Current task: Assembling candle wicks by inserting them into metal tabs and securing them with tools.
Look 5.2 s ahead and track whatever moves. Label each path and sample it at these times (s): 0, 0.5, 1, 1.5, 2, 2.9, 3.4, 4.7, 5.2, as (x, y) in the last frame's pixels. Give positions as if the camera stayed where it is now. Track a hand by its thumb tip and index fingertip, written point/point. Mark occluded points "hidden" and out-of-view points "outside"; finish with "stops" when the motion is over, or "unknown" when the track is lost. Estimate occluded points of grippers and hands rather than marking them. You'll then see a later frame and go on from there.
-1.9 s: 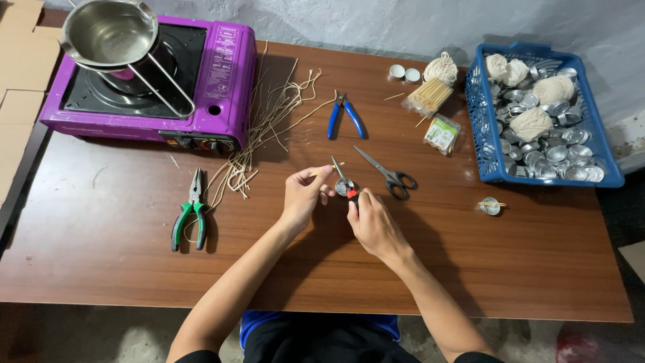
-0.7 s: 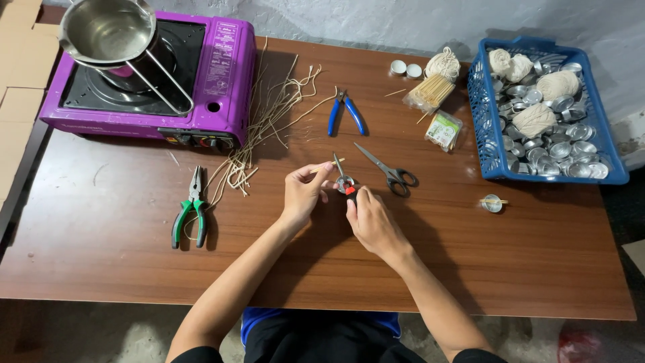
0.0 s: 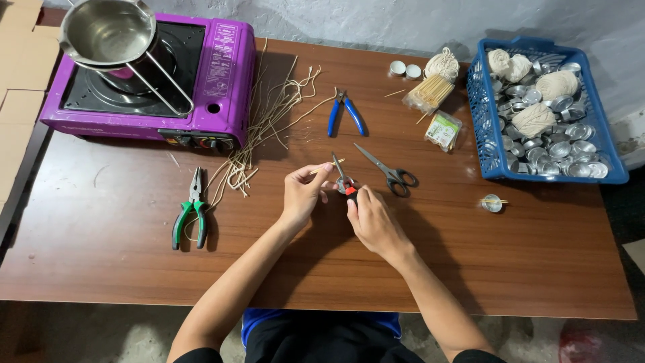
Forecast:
red and black needle-nose pliers: (349, 189) (351, 187) (351, 187) (350, 189) (351, 188) (352, 188) (352, 187) (383, 164) (394, 134)
small wooden stick: (331, 163) (331, 165) (331, 165) (332, 165) (332, 166) (332, 167) (332, 167) (318, 165) (317, 163)
right hand: (348, 201)/(356, 203) (351, 200)/(360, 202) (352, 201)/(360, 203) (347, 196)/(357, 198) (351, 201)/(360, 203) (353, 202)/(362, 204) (354, 201)/(363, 201) (381, 177)/(392, 180) (388, 147)/(402, 146)

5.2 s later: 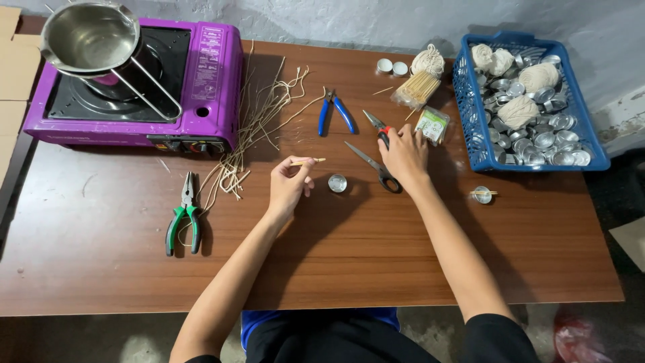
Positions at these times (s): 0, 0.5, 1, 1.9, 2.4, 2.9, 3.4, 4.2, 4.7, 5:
small wooden stick: (308, 161) (312, 177) (308, 174) (309, 179) (321, 168) (318, 174) (306, 180) stops
left hand: (312, 162)/(312, 164) (317, 179)/(305, 178) (374, 251)/(375, 249) (307, 187)/(301, 170) (328, 172)/(329, 167) (313, 178)/(307, 174) (299, 182)/(281, 177) (233, 194)/(232, 188) (233, 190)/(228, 186) (243, 181)/(241, 176)
right hand: (379, 143)/(392, 142) (379, 152)/(392, 142) (389, 151)/(399, 143) (378, 165)/(384, 160) (371, 170)/(375, 163) (380, 167)/(385, 160) (391, 172)/(392, 164) (388, 183)/(390, 167) (391, 187)/(389, 166) (393, 190)/(392, 169)

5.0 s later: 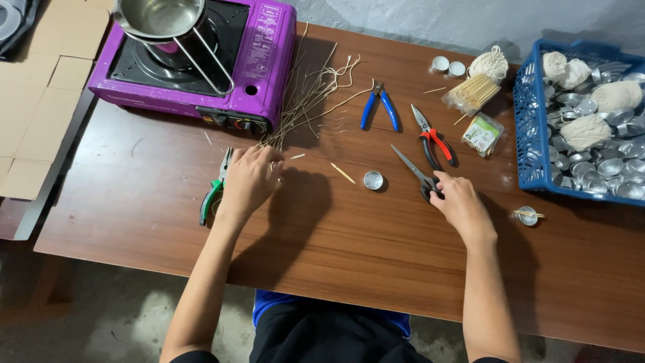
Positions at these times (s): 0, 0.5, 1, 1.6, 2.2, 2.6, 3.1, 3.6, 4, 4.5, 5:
black-handled scissors: (423, 178) (396, 197) (366, 194) (365, 195) (367, 193) (369, 190) (371, 189) (375, 186) (412, 171) (420, 175) (423, 172)
small wooden stick: (343, 172) (343, 172) (343, 172) (343, 172) (343, 172) (343, 172) (343, 172) (343, 172) (343, 172) (343, 172) (358, 167)
long waxed wick string: (286, 159) (323, 154) (350, 167) (354, 173) (358, 170) (361, 167) (363, 165) (287, 156) (284, 154) hidden hidden
short piece of wick: hidden hidden hidden hidden hidden hidden hidden (374, 164) (401, 153) (407, 159) (407, 159)
left hand: (282, 164)/(280, 159) (320, 158)/(322, 154) (351, 170)/(350, 165) (354, 176)/(354, 170) (358, 174)/(358, 168) (362, 171)/(362, 165) (363, 169)/(362, 164) (293, 160)/(293, 154) (291, 169)/(289, 166) (329, 175)/(328, 166) (337, 169)/(330, 162)
right hand: (432, 196)/(434, 174) (389, 222)/(379, 192) (355, 213)/(356, 203) (354, 215)/(358, 213) (359, 207)/(361, 207) (357, 209)/(361, 209) (358, 206)/(362, 206) (377, 197)/(378, 198) (419, 191)/(417, 174) (428, 201)/(432, 176) (430, 196)/(436, 178)

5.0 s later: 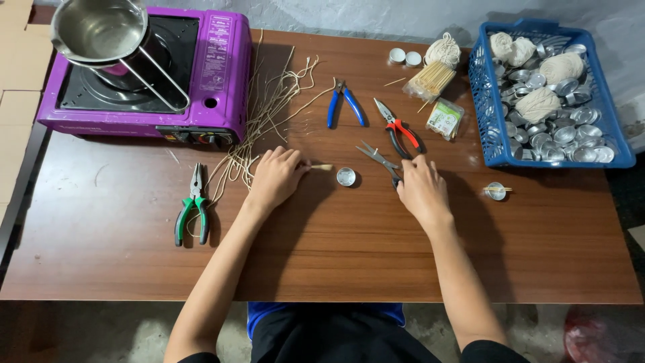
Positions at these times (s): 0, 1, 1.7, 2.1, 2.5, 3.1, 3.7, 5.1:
small wooden stick: (319, 167) (346, 145) (349, 158) (348, 159) (346, 159) (340, 160) (337, 162) (345, 167)
short piece of wick: (375, 152) (371, 151) (359, 164) (360, 165) (357, 166) (352, 167) (346, 169) (346, 173)
left hand: (307, 171)/(300, 165) (335, 160)/(334, 152) (337, 169)/(336, 161) stops
right hand: (401, 186)/(404, 167) (376, 153)/(375, 147) (364, 162)/(361, 157) (359, 164)/(361, 158) (358, 163)/(357, 163) (352, 164)/(351, 164) (348, 167)/(347, 165) (347, 169)/(343, 167)

